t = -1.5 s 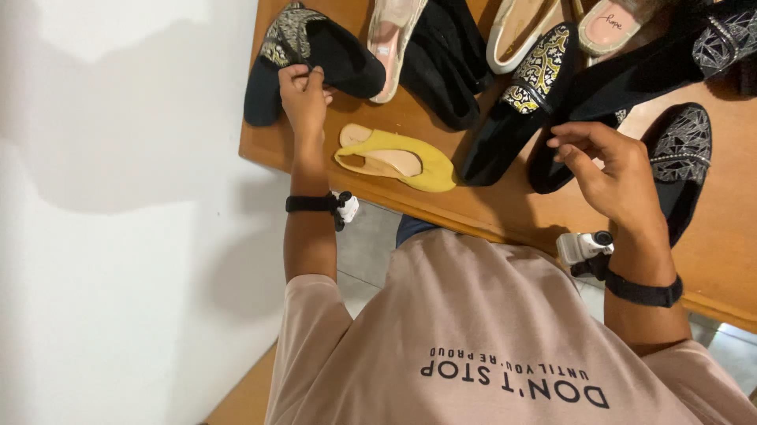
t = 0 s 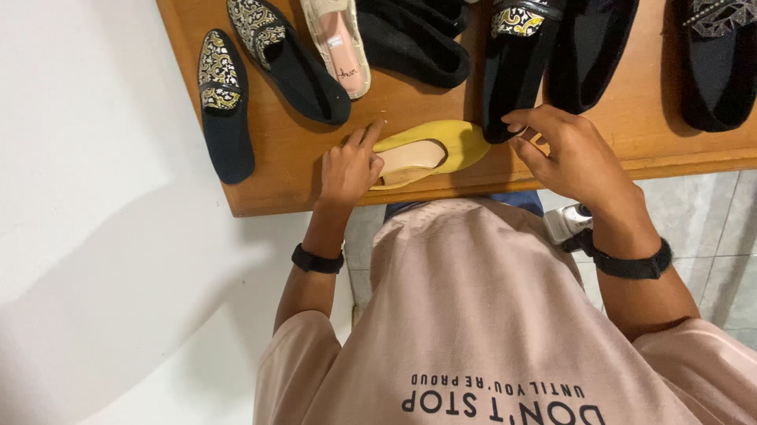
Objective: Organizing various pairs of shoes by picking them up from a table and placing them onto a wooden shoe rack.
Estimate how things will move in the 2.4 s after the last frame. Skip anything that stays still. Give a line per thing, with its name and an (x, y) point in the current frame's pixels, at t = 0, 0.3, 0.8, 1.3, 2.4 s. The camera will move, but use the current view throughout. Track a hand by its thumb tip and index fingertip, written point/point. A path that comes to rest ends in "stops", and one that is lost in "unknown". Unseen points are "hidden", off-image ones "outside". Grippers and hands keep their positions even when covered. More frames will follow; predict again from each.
yellow slingback flat shoe: (416, 153) (421, 152) (404, 150) (400, 85) outside
left hand: (370, 154)/(372, 125) (386, 151)/(383, 131) (364, 153)/(367, 145) (364, 113)/(372, 102) outside
right hand: (513, 140)/(507, 118) (502, 142)/(494, 122) (486, 140)/(476, 122) (459, 139)/(459, 96) outside

